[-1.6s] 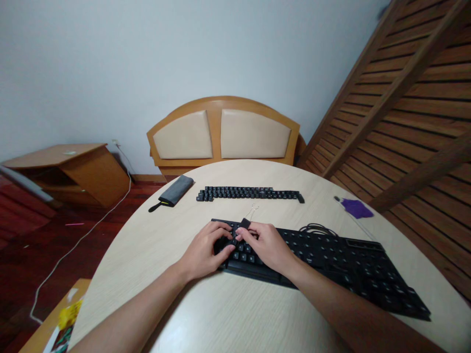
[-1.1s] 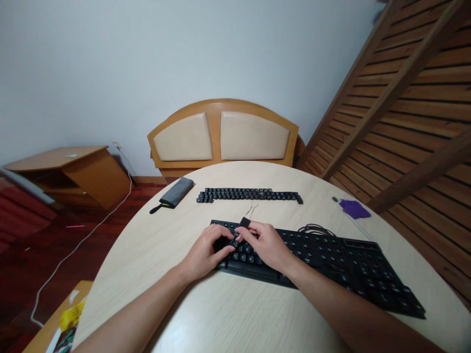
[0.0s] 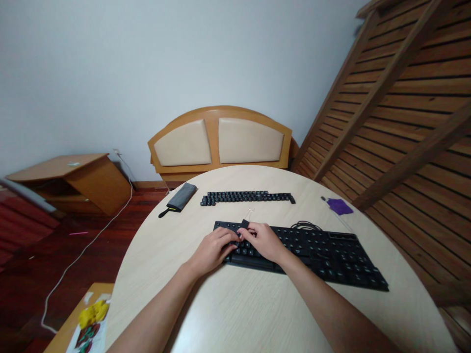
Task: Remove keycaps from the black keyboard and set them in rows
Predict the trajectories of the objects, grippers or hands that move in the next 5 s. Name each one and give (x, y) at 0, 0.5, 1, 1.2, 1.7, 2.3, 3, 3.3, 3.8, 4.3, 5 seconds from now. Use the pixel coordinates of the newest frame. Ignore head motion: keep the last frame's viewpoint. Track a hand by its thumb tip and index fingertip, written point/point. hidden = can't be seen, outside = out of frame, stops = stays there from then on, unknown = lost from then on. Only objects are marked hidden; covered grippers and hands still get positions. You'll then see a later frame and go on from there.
black wire keycap puller: (244, 225) (246, 224) (246, 224) (246, 224) (245, 225) (245, 226) (248, 223) (246, 225) (245, 230) (247, 230) (242, 236)
black keycap: (239, 236) (239, 235) (218, 216) (216, 206) (218, 203) (217, 203) (217, 204) hidden hidden hidden hidden
left hand: (236, 247)/(241, 244) (236, 246)/(243, 243) (218, 221)/(219, 217) (216, 210)/(218, 206) (216, 205)/(219, 204) (216, 205)/(219, 203) (226, 229)/(229, 220) (230, 239)/(235, 232) (229, 240)/(234, 238) stops
right hand: (239, 231)/(239, 238) (239, 229)/(240, 237) (240, 228)/(238, 229) (240, 229)/(238, 229) (239, 230)/(238, 232) (240, 230)/(238, 232) (243, 226)/(242, 232) (241, 230)/(242, 237) (241, 233)/(246, 243) (242, 235)/(241, 239) (240, 240)/(240, 246)

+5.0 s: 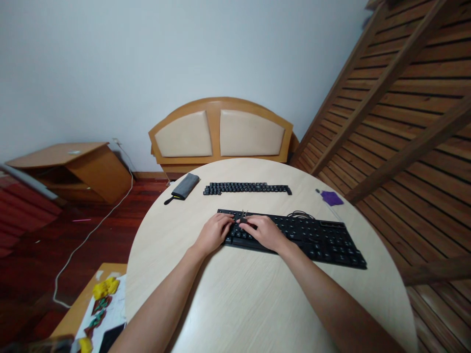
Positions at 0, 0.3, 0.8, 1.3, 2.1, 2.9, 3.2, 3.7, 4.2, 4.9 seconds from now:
black wire keycap puller: (243, 221) (244, 220) (250, 212) stops
black keycap: hidden hidden hidden hidden hidden (246, 226) (247, 226) (229, 200) (226, 193) (224, 192)
left hand: (230, 224)/(235, 225) (231, 224)/(235, 225) (242, 231)/(240, 225) (241, 231)/(241, 227) (241, 232)/(242, 228) (242, 233)/(247, 229) (243, 234)/(248, 230) (228, 203)/(229, 201) (225, 195)/(227, 194) (221, 195)/(225, 192)
right hand: (241, 224)/(240, 229) (242, 225)/(238, 227) (245, 217)/(242, 223) (244, 217)/(243, 224) (244, 219)/(243, 226) (245, 219)/(242, 219) stops

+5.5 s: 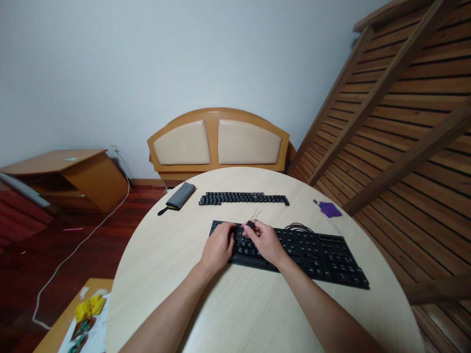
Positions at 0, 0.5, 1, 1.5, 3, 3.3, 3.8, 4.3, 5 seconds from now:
black keycap: hidden hidden hidden hidden hidden hidden (246, 245) (246, 243) (224, 203)
left hand: (231, 234)/(237, 227) (234, 236)/(240, 233) (234, 237)/(240, 234) (235, 237)/(240, 235) (243, 246)/(243, 241) (244, 247)/(246, 244) (245, 249)/(247, 246) (244, 245)/(246, 243) (223, 206)/(225, 204)
right hand: (245, 226)/(243, 229) (243, 228)/(242, 231) (240, 235)/(241, 241) (245, 236)/(247, 241) (246, 233)/(243, 234) (247, 230)/(244, 230) (247, 230)/(250, 236) stops

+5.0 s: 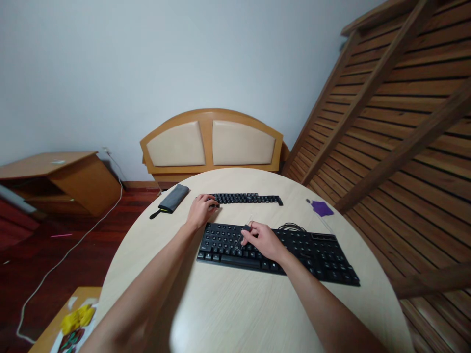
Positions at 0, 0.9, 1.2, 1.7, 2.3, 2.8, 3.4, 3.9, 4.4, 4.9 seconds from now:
black wire keycap puller: (247, 228) (246, 230) (246, 229) (248, 227) (249, 228) (245, 231) (243, 239) (245, 231) stops
left hand: (217, 207)/(219, 206) (216, 206)/(218, 204) (216, 206)/(218, 204) (217, 207)/(219, 203) (231, 241)/(237, 235) (231, 241)/(236, 236) (232, 241)/(236, 238) (232, 242)/(235, 239) (234, 242)/(236, 240) (238, 246)/(239, 243)
right hand: (241, 231)/(246, 237) (241, 231)/(245, 237) (241, 231)/(245, 237) (242, 228)/(245, 234) (245, 231)/(246, 236) (242, 235)/(247, 242) (240, 243)/(244, 246) (243, 235)/(249, 245) (243, 230)/(245, 239) (244, 232)/(242, 239)

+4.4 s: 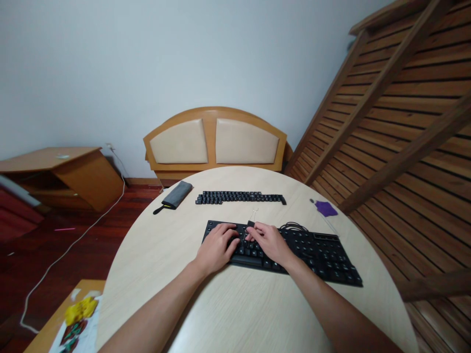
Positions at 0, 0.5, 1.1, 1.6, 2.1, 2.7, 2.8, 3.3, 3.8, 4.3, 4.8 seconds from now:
black wire keycap puller: (250, 225) (251, 227) (252, 226) (253, 226) (254, 227) (253, 228) (253, 228) (252, 228) (253, 228) (249, 230) (240, 232)
black keycap: hidden hidden hidden (245, 241) (247, 235) (228, 201) (227, 201) (225, 202) (226, 202) (226, 202) hidden
left hand: (237, 240)/(239, 237) (241, 244)/(242, 241) (240, 245)/(243, 240) (241, 246)/(246, 244) (241, 241)/(245, 236) (225, 203)/(228, 202) (225, 203)/(228, 202) (223, 205)/(225, 202) (226, 205)/(229, 201) (245, 242)/(248, 243) (239, 242)/(237, 246)
right hand: (247, 228)/(248, 237) (247, 230)/(245, 236) (247, 230)/(243, 234) (248, 228)/(249, 235) (247, 228)/(248, 235) (247, 229)/(248, 236) (247, 230)/(248, 236) (247, 230)/(249, 237) (247, 229)/(248, 237) (246, 232)/(253, 244) (247, 240)/(246, 236)

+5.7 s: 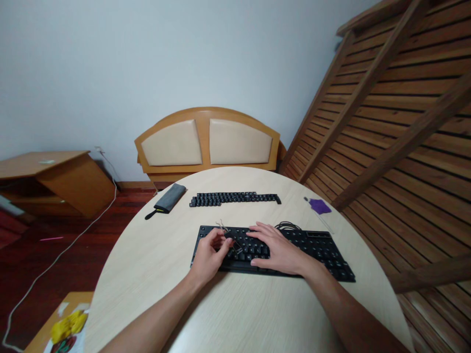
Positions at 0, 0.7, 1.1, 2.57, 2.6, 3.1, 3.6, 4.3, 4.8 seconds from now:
black keycap: hidden hidden hidden (237, 239) (237, 235) (227, 201) (223, 203) stops
left hand: (231, 239)/(228, 238) (235, 245)/(236, 247) (233, 244)/(231, 249) (228, 237)/(226, 241) stops
right hand: (253, 263)/(245, 235) (243, 265)/(239, 245) (242, 261)/(239, 249) (239, 242)/(236, 238) (239, 238)/(237, 235) (230, 204)/(227, 201) (227, 205)/(224, 202) (225, 205)/(222, 202) (236, 217)/(234, 212)

